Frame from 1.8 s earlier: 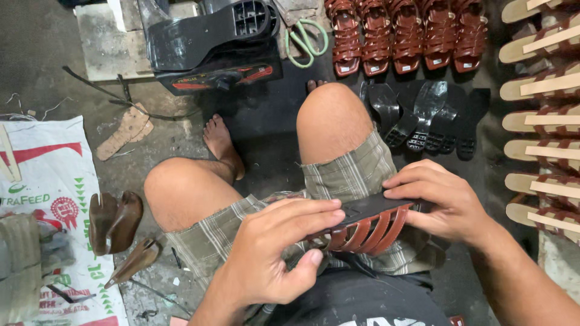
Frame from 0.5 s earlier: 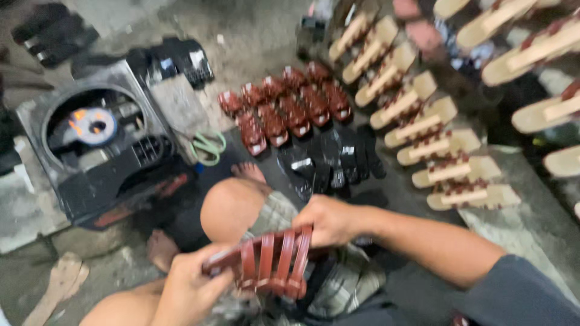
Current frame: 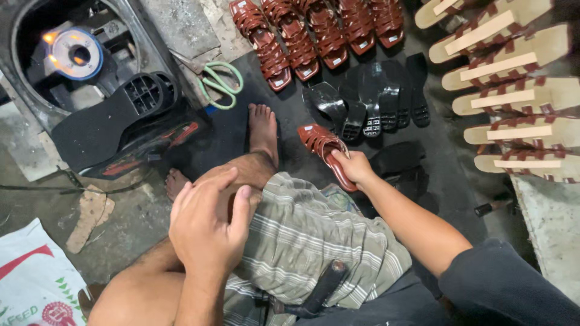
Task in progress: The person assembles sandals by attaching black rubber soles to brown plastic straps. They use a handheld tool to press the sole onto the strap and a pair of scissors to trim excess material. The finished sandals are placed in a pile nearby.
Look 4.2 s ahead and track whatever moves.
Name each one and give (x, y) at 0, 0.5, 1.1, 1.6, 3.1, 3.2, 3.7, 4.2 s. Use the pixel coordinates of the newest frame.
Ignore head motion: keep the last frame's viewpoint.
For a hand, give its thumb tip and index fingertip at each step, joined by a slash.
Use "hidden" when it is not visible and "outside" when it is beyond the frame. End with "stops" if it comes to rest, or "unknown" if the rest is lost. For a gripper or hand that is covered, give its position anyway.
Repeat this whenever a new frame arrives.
brown strappy sandal with black sole: (326, 154) (294, 138) (279, 120) outside hidden hidden hidden hidden
green-handled scissors: (208, 77) (208, 77) (208, 77) (208, 77) (209, 98) (207, 105) (289, 115) (370, 153)
black rubber sole: (111, 118) (111, 118) (111, 118) (111, 118) (153, 112) (161, 123) (130, 117) hidden
left hand: (246, 187)/(233, 174) (246, 157)/(239, 149) (247, 149)/(238, 145) (261, 139)/(253, 136) (174, 115)/(131, 86) (185, 119)/(131, 84) (163, 115)/(114, 85) (89, 102)/(58, 89)
right hand: (332, 147)/(331, 156) (306, 162)/(319, 155) (278, 140)/(277, 111) outside (216, 113)/(219, 96) (219, 110)/(221, 91) (283, 120)/(292, 104) (352, 156)/(357, 158)

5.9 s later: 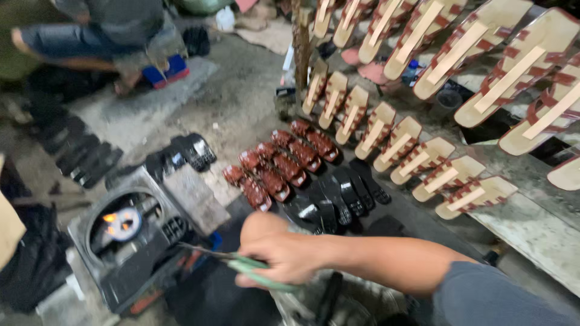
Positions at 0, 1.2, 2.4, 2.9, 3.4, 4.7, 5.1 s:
green-handled scissors: (237, 262) outside (313, 322) (331, 318) (322, 325) (341, 262) (298, 306)
left hand: (165, 301)/(143, 303) outside outside outside outside outside outside
right hand: (242, 288)/(243, 274) outside/(271, 313) outside/(305, 293) outside/(325, 288) outside/(311, 291) (346, 297)/(325, 260) outside/(287, 319)

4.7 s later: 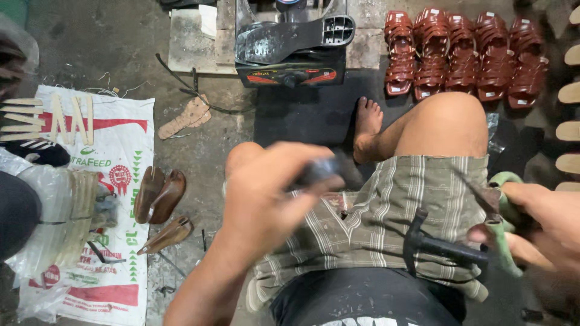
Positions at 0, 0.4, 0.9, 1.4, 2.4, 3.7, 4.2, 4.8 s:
green-handled scissors: (494, 213) (410, 212) (408, 214) (392, 242) (411, 256) (376, 50) (345, 74) hidden
black rubber sole: (317, 172) (302, 201) (290, 206) (319, 235) (331, 256) (352, 227) (326, 147) (298, 61)
left hand: (328, 188)/(310, 160) (363, 240)/(343, 203) (273, 206)/(270, 189) (324, 239)/(325, 226) (352, 277)/(354, 189) (338, 206)/(343, 191) (332, 90)/(331, 82) (250, 61)/(261, 48)
right hand: (466, 242)/(472, 196) (382, 239)/(383, 212) (398, 239)/(397, 204) (405, 267)/(402, 225) (431, 279)/(426, 233) (387, 64)/(388, 57) (342, 68)/(347, 67) (359, 73)/(354, 47)

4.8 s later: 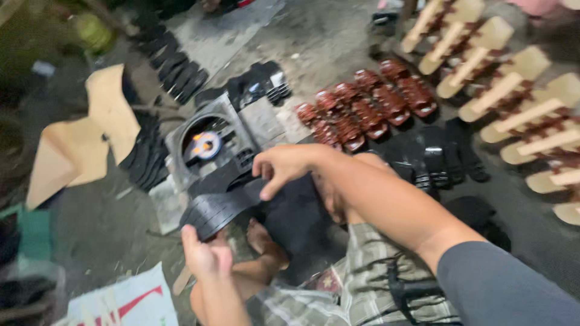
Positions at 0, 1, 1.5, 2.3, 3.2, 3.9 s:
black rubber sole: (222, 206) (200, 154) (212, 171) (177, 178) (310, 252) (334, 240)
brown strap upper with tan insole: (568, 214) hidden hidden hidden (571, 213) (369, 192)
left hand: (186, 226)/(193, 211) (178, 194)/(154, 184) (202, 212)/(177, 198) (182, 213)/(165, 210) (288, 264)/(285, 251) (278, 244)/(279, 198)
right hand: (267, 195)/(259, 175) (234, 155)/(222, 132) (230, 168)/(204, 151) (226, 140)/(213, 116) outside (421, 230)/(415, 211)

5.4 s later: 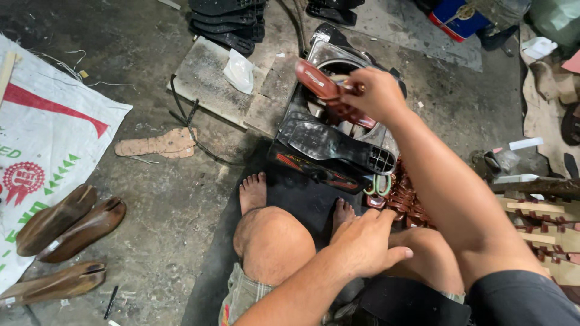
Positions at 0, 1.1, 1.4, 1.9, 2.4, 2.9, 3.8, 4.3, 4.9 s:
black rubber sole: (412, 303) (412, 303) (412, 303) (412, 303) (509, 300) outside outside outside (416, 293)
brown strap upper with tan insole: (333, 93) (401, 276) (398, 294) (398, 299) (402, 304) outside (416, 308) (406, 321) (439, 267)
left hand: (410, 255)/(390, 217) (419, 265)/(407, 213) (397, 250)/(400, 226) (381, 246)/(379, 227) (384, 257)/(386, 239) (431, 312)/(437, 274) outside/(449, 294) outside/(454, 306) (385, 324)/(358, 253)
right hand: (345, 100)/(351, 85) outside/(404, 322) outside (458, 321)/(454, 303) (547, 319)/(533, 309) outside/(456, 318) outside/(435, 310) outside/(430, 308) (509, 311)/(509, 308)

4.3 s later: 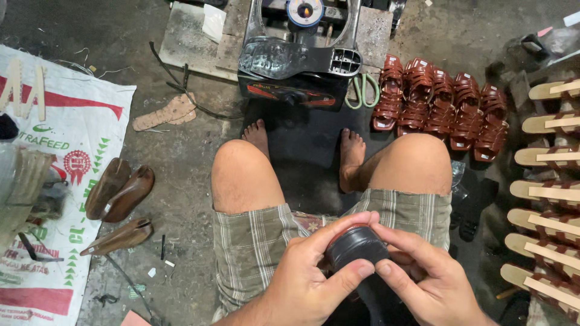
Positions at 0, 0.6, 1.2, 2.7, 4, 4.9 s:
black rubber sole: (362, 267) (390, 214) (381, 222) (400, 254) (413, 255) (406, 195)
brown strap upper with tan insole: (337, 241) (375, 186) (359, 203) (363, 230) (369, 233) (351, 228)
left hand: (367, 266)/(368, 217) (312, 246)/(291, 187) (356, 256)/(339, 208) (376, 271)/(370, 237) (347, 243)/(352, 235) (342, 223)/(334, 201)
right hand: (384, 267)/(379, 228) (458, 217)/(460, 214) (405, 198)/(410, 187) (407, 246)/(403, 236) (392, 248)/(405, 217) (403, 231)/(413, 202)

